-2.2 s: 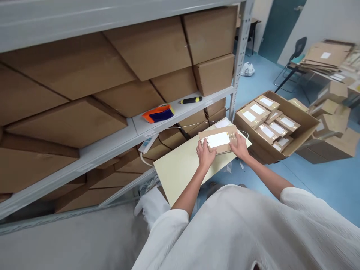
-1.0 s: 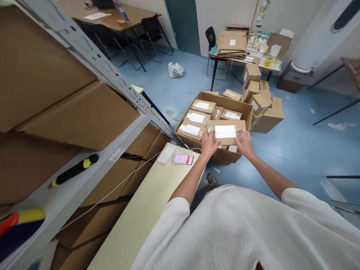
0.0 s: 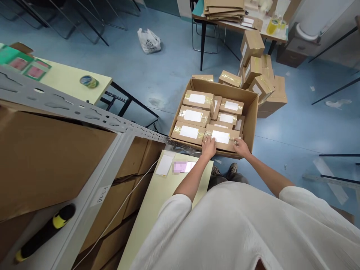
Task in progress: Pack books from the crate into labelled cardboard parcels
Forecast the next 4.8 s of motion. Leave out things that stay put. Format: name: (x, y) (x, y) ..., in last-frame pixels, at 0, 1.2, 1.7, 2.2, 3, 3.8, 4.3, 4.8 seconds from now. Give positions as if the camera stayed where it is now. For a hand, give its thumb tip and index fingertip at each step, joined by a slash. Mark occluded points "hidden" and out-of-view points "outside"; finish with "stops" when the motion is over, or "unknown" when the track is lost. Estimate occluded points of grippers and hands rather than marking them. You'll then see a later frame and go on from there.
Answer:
left hand: (215, 146)/(216, 139) (216, 153)/(215, 145) (215, 179)/(210, 172) (203, 248)/(193, 240) outside outside outside outside
right hand: (234, 145)/(233, 139) (231, 144)/(227, 140) (223, 162)/(217, 160) (203, 216)/(197, 216) outside outside outside outside

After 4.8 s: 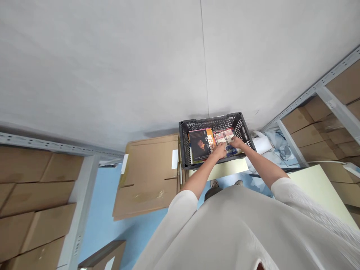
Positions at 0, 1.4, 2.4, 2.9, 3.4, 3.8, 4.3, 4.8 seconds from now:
cream book with red and blue cover: (226, 142) (292, 158) (311, 190) (309, 187) (308, 187) (310, 189) (315, 183) (304, 182)
left hand: (225, 150)/(227, 144) (284, 157)/(290, 151) (308, 187)/(309, 183) (304, 183)/(306, 182) (302, 188)/(305, 185) (305, 190)/(306, 185) (316, 180)/(315, 181) (301, 180)/(301, 176)
right hand: (229, 143)/(229, 140) (307, 167)/(307, 164) (319, 198)/(319, 198) (318, 197)/(318, 197) unknown

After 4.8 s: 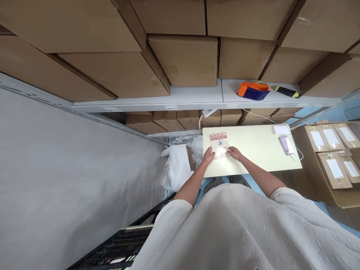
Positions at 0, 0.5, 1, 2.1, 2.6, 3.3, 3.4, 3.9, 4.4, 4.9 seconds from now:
cream book with red and blue cover: (219, 146) (220, 146) (232, 142) (216, 143) (212, 139) stops
orange and blue tape dispenser: (254, 91) (254, 91) (254, 91) (254, 91) (254, 91) (252, 92) (251, 92) (264, 103) (278, 147) (283, 151)
left hand: (216, 152)/(213, 147) (218, 154)/(214, 148) (233, 151)/(231, 147) (217, 163)/(215, 152) (214, 159)/(212, 148) (222, 152)/(223, 144) (224, 152)/(224, 145) (236, 152)/(237, 147) (250, 160)/(251, 155) (251, 164)/(252, 160)
right hand: (226, 152)/(227, 149) (226, 149)/(228, 147) (235, 144)/(239, 145) (224, 163)/(221, 154) (220, 159)/(217, 151) (259, 102)/(262, 87) (257, 100)/(259, 87) (270, 112)/(267, 106) (279, 153)/(277, 150) (279, 158)/(277, 156)

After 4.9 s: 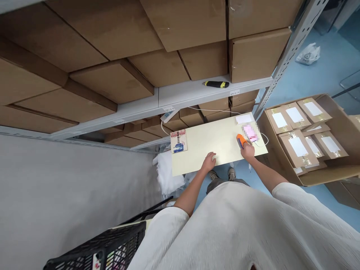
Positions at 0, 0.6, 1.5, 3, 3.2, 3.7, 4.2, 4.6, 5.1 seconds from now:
thin white foam wrapping sheet: hidden hidden hidden (170, 180) (170, 181) (156, 180) (153, 177) (153, 173) (149, 162)
left hand: (214, 159)/(216, 154) (213, 156)/(215, 151) (183, 201)/(181, 194) unknown
right hand: (243, 148)/(243, 146) (235, 144)/(237, 143) (187, 181)/(188, 178) (177, 182)/(178, 181) (176, 183)/(176, 182) (162, 181)/(162, 178) (148, 171)/(151, 171) (146, 164)/(149, 163) (145, 153)/(148, 155)

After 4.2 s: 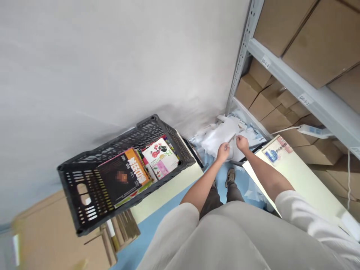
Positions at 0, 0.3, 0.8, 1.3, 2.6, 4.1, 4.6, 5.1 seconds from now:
cream book with red and blue cover: (278, 150) (278, 150) (278, 150) (278, 150) (278, 150) hidden (292, 150) (286, 184)
thin white foam wrapping sheet: (232, 144) (237, 143) (250, 137) (268, 161) (271, 184) (268, 180) stops
left hand: (228, 147)/(230, 144) (228, 150)/(230, 147) (244, 143)/(246, 139) (252, 157)/(259, 154) (256, 185)/(258, 183) (254, 169)/(264, 162) (257, 169)/(266, 160) (256, 168)/(262, 160)
right hand: (238, 138)/(236, 138) (247, 135)/(245, 135) (262, 133)/(258, 134) (275, 165)/(272, 165) (286, 210)/(290, 205) unknown

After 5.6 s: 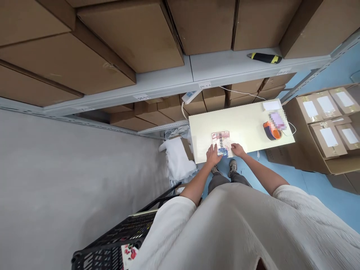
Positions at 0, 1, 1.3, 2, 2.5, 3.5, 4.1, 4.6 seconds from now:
cream book with red and blue cover: (222, 144) (221, 144) (222, 144) (221, 145) (236, 136) (221, 138) (221, 139) (228, 138)
thin white foam wrapping sheet: (219, 148) (220, 146) (219, 146) (219, 146) (232, 139) (220, 140) (220, 140) (227, 139)
left hand: (221, 154)/(216, 144) (220, 154)/(216, 144) (217, 153)/(218, 144) (223, 153)/(224, 148) (237, 142)/(238, 137) (217, 143)/(218, 143) (217, 148)/(215, 143) (226, 149)/(225, 143)
right hand: (232, 148)/(230, 146) (227, 148)/(226, 143) (223, 150)/(222, 143) (228, 146)/(230, 147) (241, 137)/(243, 138) (222, 139)/(222, 142) (230, 142)/(231, 139) (235, 138)/(236, 137)

